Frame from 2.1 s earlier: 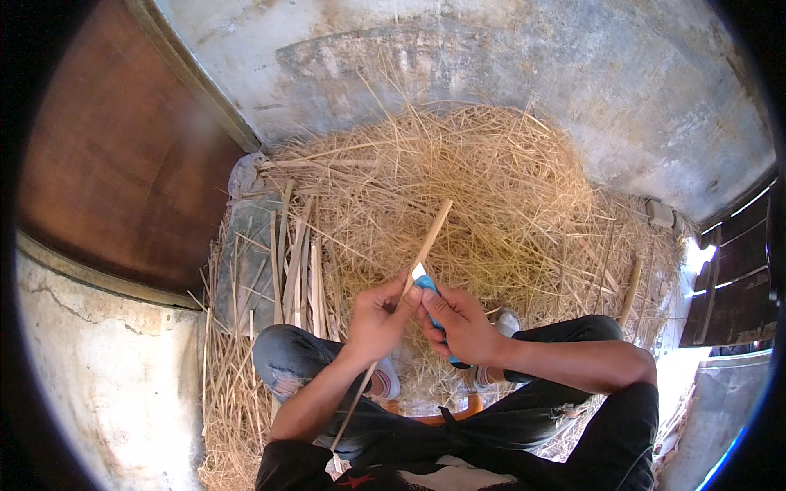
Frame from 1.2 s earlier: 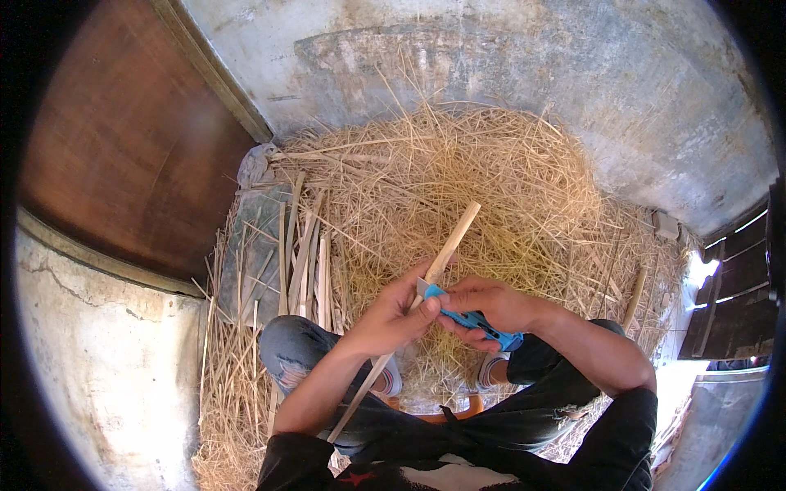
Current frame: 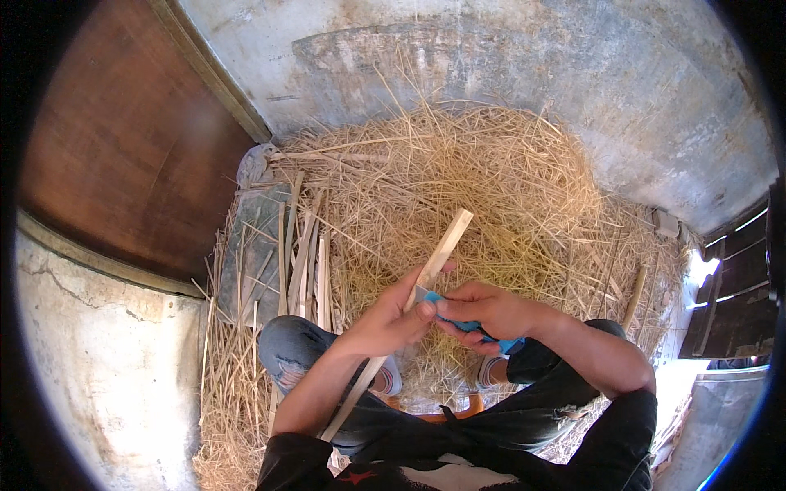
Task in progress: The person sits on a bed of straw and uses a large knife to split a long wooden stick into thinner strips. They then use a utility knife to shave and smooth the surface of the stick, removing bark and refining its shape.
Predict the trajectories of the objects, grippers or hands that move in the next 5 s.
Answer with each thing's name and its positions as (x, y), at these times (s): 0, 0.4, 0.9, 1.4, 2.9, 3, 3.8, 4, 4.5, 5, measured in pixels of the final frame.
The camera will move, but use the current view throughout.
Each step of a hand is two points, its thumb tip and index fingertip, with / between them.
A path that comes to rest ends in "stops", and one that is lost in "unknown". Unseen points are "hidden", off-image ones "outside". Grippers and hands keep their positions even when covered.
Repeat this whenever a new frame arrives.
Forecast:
long bamboo strip: (404, 314) (404, 312) (402, 315) (408, 320) (401, 326) (401, 325) (407, 320) (396, 363) (396, 338) (391, 355)
blue utility knife: (464, 322) (458, 314) (456, 319) (471, 317) (454, 311) (453, 309) (479, 269) (622, 151) (469, 298) (572, 193)
left hand: (436, 303)/(447, 268) (433, 291)/(443, 270) (436, 297)/(440, 266) (438, 307)/(442, 268) (438, 290)/(442, 266) (438, 289)/(443, 268) (443, 284)/(453, 265) (441, 327)/(453, 302) (428, 306)/(433, 282) (428, 326)/(437, 310)
right hand: (439, 304)/(453, 334) (438, 292)/(450, 324) (434, 296)/(444, 327) (445, 295)/(464, 328) (437, 284)/(440, 315) (438, 283)/(439, 314) (459, 255)/(473, 259) (599, 148)/(592, 177) (444, 299)/(465, 291) (556, 173)/(560, 205)

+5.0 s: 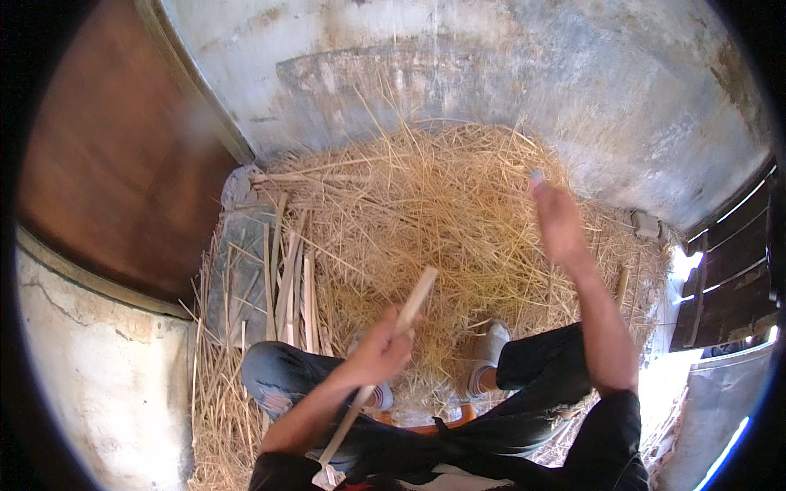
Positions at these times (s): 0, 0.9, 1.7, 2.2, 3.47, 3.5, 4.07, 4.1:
long bamboo strip: (379, 366) (382, 339) (380, 356) (383, 358) (379, 360) stops
blue utility knife: (545, 200) (445, 261) (457, 270) (472, 238) (468, 242) (462, 251) (463, 249) (476, 233)
left hand: (414, 336)/(421, 321) (412, 303)/(414, 290) (411, 321)/(417, 308) (408, 323)/(411, 305) (402, 325)/(414, 307) (403, 326)/(415, 308) (401, 329)/(407, 306) (401, 329)/(407, 305)
right hand: (528, 183)/(534, 213) (432, 255)/(445, 244) (430, 275)/(440, 272) (445, 251)/(458, 251) (435, 258)/(455, 254) (434, 264)/(454, 259) (435, 270)/(455, 269) (443, 252)/(462, 257)

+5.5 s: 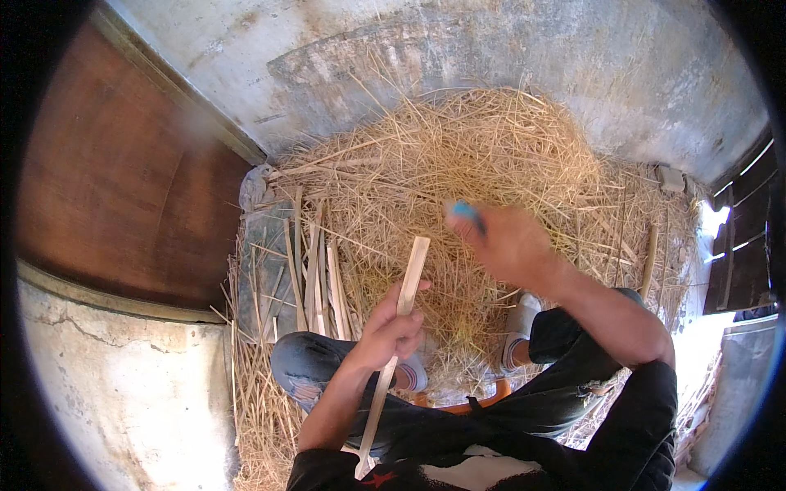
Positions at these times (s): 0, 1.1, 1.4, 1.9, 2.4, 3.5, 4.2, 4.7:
long bamboo strip: (394, 347) (398, 349) (399, 344) (399, 346) (404, 340) (405, 338) (416, 314) (420, 315)
blue utility knife: (478, 223) (483, 210) (460, 256) (459, 261) (466, 255) (456, 262) (495, 196) (492, 207)
left hand: (420, 318)/(428, 285) (421, 314)/(427, 292) (420, 308)/(422, 283) (423, 310)/(423, 284) (428, 313)/(414, 280) (425, 309)/(430, 276) (430, 313)/(433, 280) (437, 313)/(434, 279)
right hand: (450, 243)/(474, 238) (448, 233)/(471, 231) (438, 258)/(464, 255) (435, 270)/(467, 266) (449, 253)/(476, 252) (422, 277)/(443, 270) (480, 198)/(483, 185) (472, 206)/(484, 209)

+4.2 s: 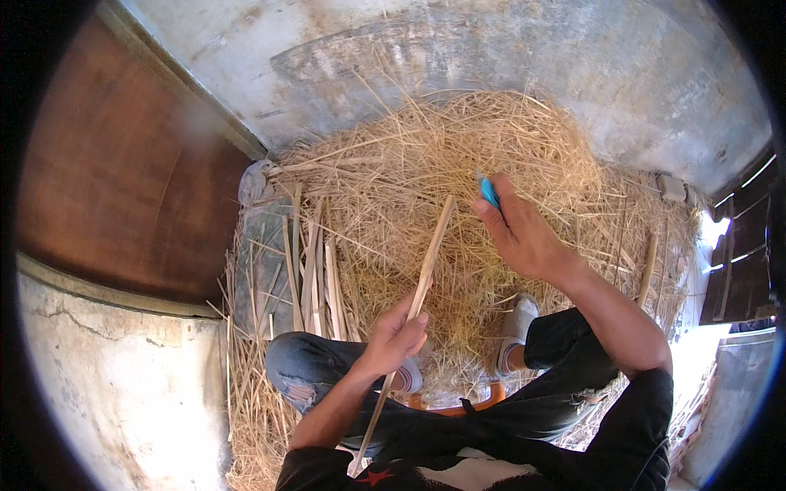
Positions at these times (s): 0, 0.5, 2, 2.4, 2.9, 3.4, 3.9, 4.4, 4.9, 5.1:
long bamboo strip: (411, 319) (415, 320) (411, 317) (411, 313) (419, 314) (441, 289) (432, 288) (426, 289) (428, 280) (421, 280)
blue utility knife: (495, 203) (491, 213) (465, 250) (461, 258) (473, 243) (523, 191) (474, 261) (480, 229) (455, 291) (472, 253)
left hand: (426, 318)/(429, 285) (432, 319)/(430, 284) (428, 317)/(428, 281) (426, 314)/(428, 279) (430, 317)/(436, 281) (435, 319)/(448, 296) (429, 309)/(438, 288) stops
right hand: (479, 205)/(483, 191) (471, 213)/(483, 215) (448, 239)/(463, 240) (438, 263)/(453, 263) (442, 244)/(454, 246) (497, 183)/(507, 195) (455, 252)/(468, 255) (456, 236)/(470, 238) (442, 275)/(458, 278) (451, 258)/(464, 256)

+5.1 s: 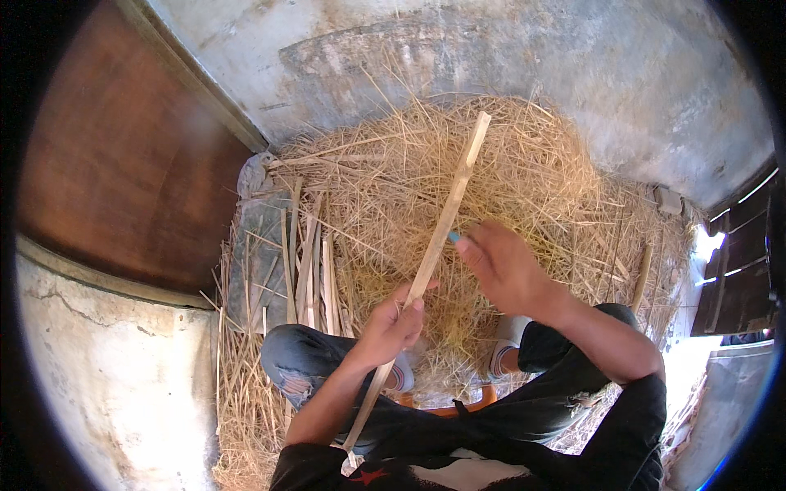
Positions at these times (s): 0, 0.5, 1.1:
blue utility knife: (476, 252) (477, 239) (452, 292)
right hand: (456, 255)/(467, 254) (457, 239)/(476, 239) (437, 285)/(457, 278)

